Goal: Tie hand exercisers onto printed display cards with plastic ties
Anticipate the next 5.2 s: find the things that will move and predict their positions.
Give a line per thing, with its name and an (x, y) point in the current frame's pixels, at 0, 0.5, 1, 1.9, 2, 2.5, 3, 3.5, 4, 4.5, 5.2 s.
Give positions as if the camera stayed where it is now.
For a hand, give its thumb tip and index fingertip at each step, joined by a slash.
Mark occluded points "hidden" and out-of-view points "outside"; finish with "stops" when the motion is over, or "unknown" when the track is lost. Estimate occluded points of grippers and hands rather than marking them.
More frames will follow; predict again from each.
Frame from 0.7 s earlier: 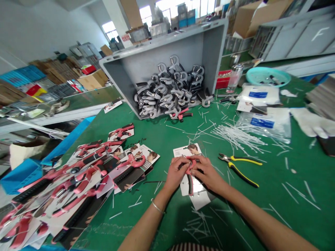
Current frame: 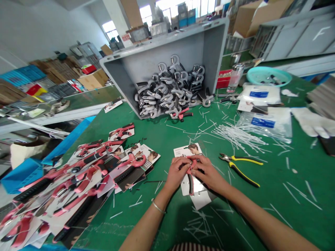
pink hand exerciser: (191, 174) (191, 174) (191, 174) (188, 164) (188, 170) stops
left hand: (190, 165)/(192, 164) (189, 165)/(192, 164) (191, 167)/(193, 167) (196, 185)/(197, 181) (191, 185)/(186, 176) (180, 186)/(184, 186) (185, 185)/(189, 186) (186, 186)/(188, 184) (185, 185)/(186, 185) stops
right hand: (191, 170)/(187, 168) (192, 170)/(189, 170) (192, 168)/(192, 172) (195, 165)/(194, 168) (196, 175)/(195, 177) (196, 189)/(195, 187) (196, 183)/(193, 186) (193, 184)/(192, 186) (192, 183)/(194, 185) (193, 184)/(192, 184) (191, 184)/(190, 183)

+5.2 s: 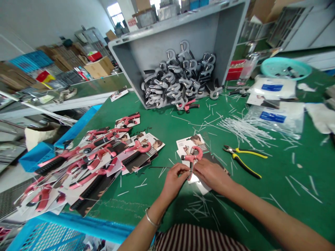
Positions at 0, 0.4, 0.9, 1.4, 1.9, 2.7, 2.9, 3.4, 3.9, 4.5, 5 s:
pink hand exerciser: (193, 159) (193, 159) (193, 157) (193, 155) (192, 156) (188, 161) (187, 165) (186, 165) (180, 159) (167, 147) (165, 147)
printed display card: (195, 159) (195, 159) (195, 159) (195, 158) (195, 157) (188, 163) (186, 164) (183, 163) (182, 161) (163, 144) (160, 143)
yellow and black cutting pliers: (240, 156) (240, 156) (240, 156) (240, 156) (240, 156) (230, 171) (213, 176) (207, 164) (201, 180) (191, 176) (188, 176)
left hand: (189, 172)/(190, 173) (189, 171)/(192, 174) (188, 173)/(189, 179) (188, 175)/(185, 167) (184, 171)/(183, 171) (181, 166)/(181, 168) (181, 168)/(181, 168) (181, 169)/(179, 167) (171, 162)/(171, 167) (169, 162)/(164, 153) (169, 163)/(163, 155)
right hand: (194, 170)/(193, 171) (193, 171)/(195, 172) (191, 174)/(192, 174) (190, 172)/(191, 175) (195, 174)/(197, 179) (234, 173)/(224, 179) (214, 184)/(212, 181) (214, 170)/(200, 156) (204, 182)/(196, 175) (190, 181)/(189, 166) (187, 181)/(186, 173)

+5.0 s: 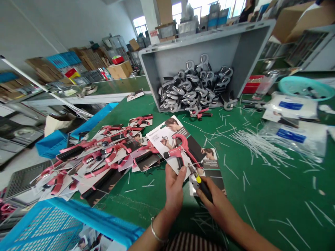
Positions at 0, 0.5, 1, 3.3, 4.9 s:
pink hand exerciser: (181, 151) (181, 150) (104, 145) hidden hidden
printed display card: (176, 146) (178, 147) (105, 147) hidden hidden
yellow and black cutting pliers: (200, 183) (208, 197) (236, 175) hidden hidden
left hand: (184, 167)/(178, 158) (180, 164)/(177, 158) (92, 143)/(96, 144) (46, 192)/(43, 198) unknown
right hand: (198, 189)/(197, 180) (205, 201)/(202, 204) (217, 174)/(217, 152) outside/(83, 246) outside

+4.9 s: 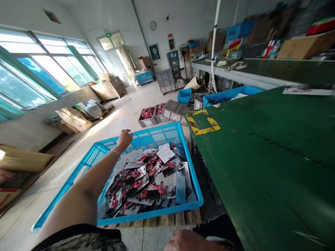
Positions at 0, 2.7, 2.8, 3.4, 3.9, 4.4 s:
pink hand exerciser: hidden (328, 221) (332, 231) (281, 190) stops
left hand: (140, 129)/(138, 126) outside outside outside/(319, 247) (274, 218)/(288, 212) outside

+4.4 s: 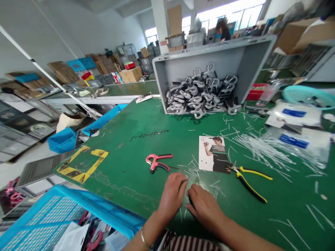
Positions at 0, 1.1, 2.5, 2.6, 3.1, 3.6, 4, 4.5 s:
printed display card: (213, 154) (198, 142) (179, 183) (195, 185) (213, 182) (197, 176) stops
yellow and black cutting pliers: (245, 177) (246, 173) (254, 165) (251, 164) (256, 170) (254, 168) stops
white plastic tie: hidden hidden hidden hidden hidden hidden (223, 136) (199, 149)
left hand: (186, 183)/(189, 181) (194, 139)/(194, 138) (175, 185)/(175, 185) (193, 201)/(194, 200) (203, 180)/(204, 181) (180, 175)/(176, 165) (199, 197)/(207, 195) (180, 172)/(179, 170)
right hand: (188, 203)/(188, 196) (242, 178)/(245, 163) (258, 170)/(260, 159) (251, 167)/(248, 160) (272, 172)/(265, 167) (210, 152)/(207, 151) (220, 136)/(223, 135) (207, 156)/(204, 159)

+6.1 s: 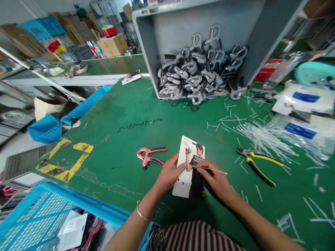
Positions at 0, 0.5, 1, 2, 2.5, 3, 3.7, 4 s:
printed display card: (189, 167) (187, 170) (186, 175) (182, 164) (184, 162) (187, 162) (184, 170) (195, 172)
white plastic tie: (212, 169) (208, 168) (200, 166) (195, 164) (191, 161) (192, 163) (188, 175) (197, 178)
left hand: (188, 164)/(188, 157) (186, 168)/(189, 165) (182, 184)/(190, 175) (180, 169)/(183, 166) unknown
right hand: (199, 169)/(198, 170) (198, 166)/(195, 166) (198, 167)/(194, 166) (194, 166)/(191, 167) (194, 168)/(189, 163) (194, 170)/(191, 167) (225, 146)/(222, 144) (227, 119)/(229, 116)

